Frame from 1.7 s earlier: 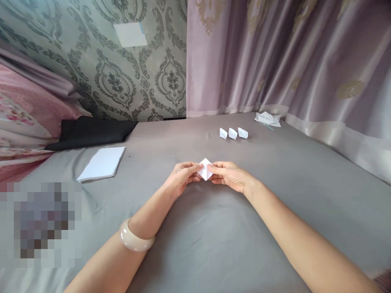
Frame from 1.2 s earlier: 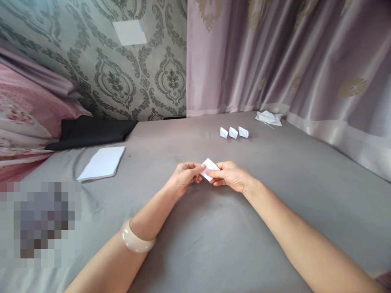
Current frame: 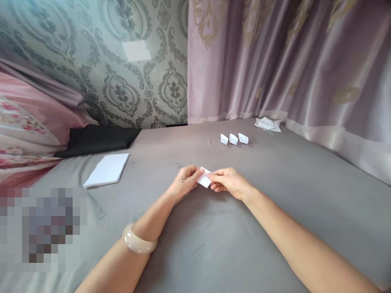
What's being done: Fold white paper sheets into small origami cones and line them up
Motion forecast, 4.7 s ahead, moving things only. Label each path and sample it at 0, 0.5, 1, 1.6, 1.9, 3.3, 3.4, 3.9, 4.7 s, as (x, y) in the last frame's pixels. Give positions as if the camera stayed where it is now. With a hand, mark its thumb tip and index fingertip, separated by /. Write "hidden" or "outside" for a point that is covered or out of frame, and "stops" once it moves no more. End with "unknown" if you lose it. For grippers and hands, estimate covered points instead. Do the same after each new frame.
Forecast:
folded white origami paper: (205, 177) (202, 185) (201, 185) (201, 185) (201, 184) (201, 184) (202, 184) (202, 184) (198, 184)
left hand: (206, 169)/(202, 179) (200, 178)/(197, 178) (198, 192)/(199, 188) (195, 185)/(196, 189) (193, 182)/(194, 188) (194, 182)/(191, 185) (194, 181)/(199, 179) (195, 182)/(205, 184) (192, 182)/(192, 185)
right hand: (205, 175)/(207, 180) (206, 183)/(212, 188) (212, 186)/(201, 187) (207, 184)/(204, 189) (208, 181)/(208, 188) (207, 180)/(212, 186) (207, 180)/(213, 183) (210, 177)/(204, 177) (205, 187)/(196, 186)

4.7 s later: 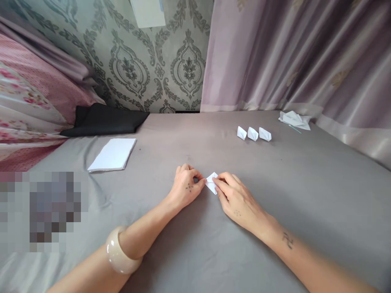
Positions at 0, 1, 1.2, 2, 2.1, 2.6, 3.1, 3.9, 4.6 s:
folded white origami paper: (211, 182) (213, 183) (211, 182) (214, 183) (214, 183) (213, 180) (211, 170) (211, 176) (209, 179)
left hand: (204, 179)/(203, 182) (208, 191)/(207, 191) (206, 191)/(207, 190) (203, 189)/(210, 184) (202, 187)/(210, 186) (204, 174)/(204, 168) (210, 173)/(209, 174) (203, 180)/(205, 180) (202, 181)/(202, 184)
right hand: (220, 188)/(209, 184) (214, 193)/(209, 181) (213, 194)/(208, 181) (216, 178)/(212, 181) (216, 176)/(210, 173) (218, 178)/(221, 180) (212, 179)/(210, 175) (222, 178)/(215, 182) (218, 179)/(215, 185)

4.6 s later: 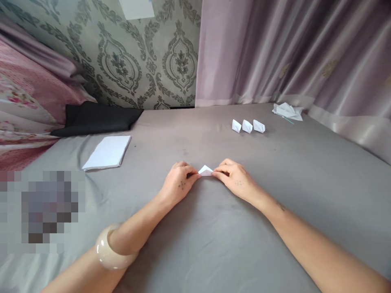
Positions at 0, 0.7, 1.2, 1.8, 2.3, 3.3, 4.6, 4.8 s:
left hand: (198, 174)/(198, 177) (198, 172)/(196, 176) (199, 173)/(196, 178) (199, 175)/(210, 176) (201, 175)/(211, 176) (198, 172)/(198, 173) (193, 175)/(198, 165) (198, 179)/(202, 165)
right hand: (214, 171)/(211, 177) (213, 171)/(214, 177) (212, 171)/(216, 178) (212, 170)/(221, 177) (218, 176)/(206, 176) (208, 184)/(204, 175) (209, 175)/(208, 174) (209, 176)/(207, 178)

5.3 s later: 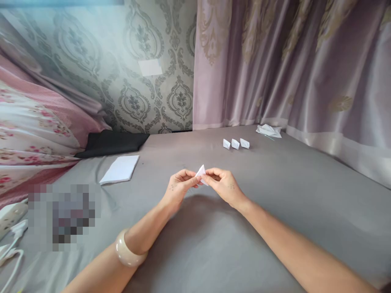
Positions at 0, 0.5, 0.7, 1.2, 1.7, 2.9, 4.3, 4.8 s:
right hand: (202, 175)/(202, 176) (205, 174)/(205, 174) (204, 175)/(206, 176) (206, 173)/(207, 179) (204, 176)/(201, 178) (205, 178)/(206, 179) (200, 177)/(199, 183) (200, 179)/(202, 182)

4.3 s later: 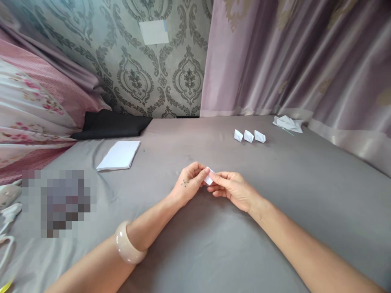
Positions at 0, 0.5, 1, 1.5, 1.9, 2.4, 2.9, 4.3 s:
left hand: (212, 169)/(209, 175) (213, 170)/(212, 174) (208, 184)/(216, 175) (210, 176)/(210, 180) (213, 179)/(212, 177) (210, 177)/(212, 177) (208, 177)/(210, 176) (206, 181)/(208, 179)
right hand: (209, 174)/(207, 181) (209, 177)/(211, 180) (212, 182)/(212, 178) (219, 169)/(218, 171) (214, 175)/(209, 176) (215, 175)/(210, 175) (214, 175)/(209, 173) (222, 177)/(217, 179)

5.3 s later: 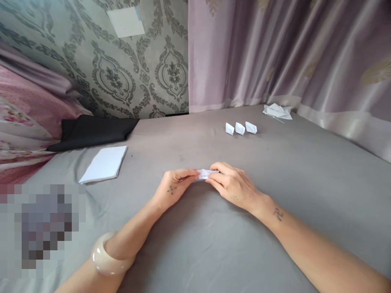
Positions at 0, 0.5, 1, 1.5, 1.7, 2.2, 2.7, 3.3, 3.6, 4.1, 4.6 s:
left hand: (198, 177)/(202, 176) (199, 179)/(197, 175) (202, 180)/(193, 175) (201, 177)/(195, 162) (201, 174)/(196, 164) (198, 170)/(198, 173) (199, 170)/(199, 174) (199, 170)/(196, 176) (199, 169)/(196, 175) (200, 171)/(193, 179) (203, 170)/(198, 183)
right hand: (210, 180)/(210, 183) (210, 180)/(208, 181) (210, 178)/(206, 180) (207, 176)/(206, 168) (203, 176)/(202, 174) (202, 177)/(200, 181) (202, 177)/(200, 181) (200, 177)/(202, 182) (200, 176)/(201, 180) (195, 182)/(198, 190) (197, 183)/(200, 192)

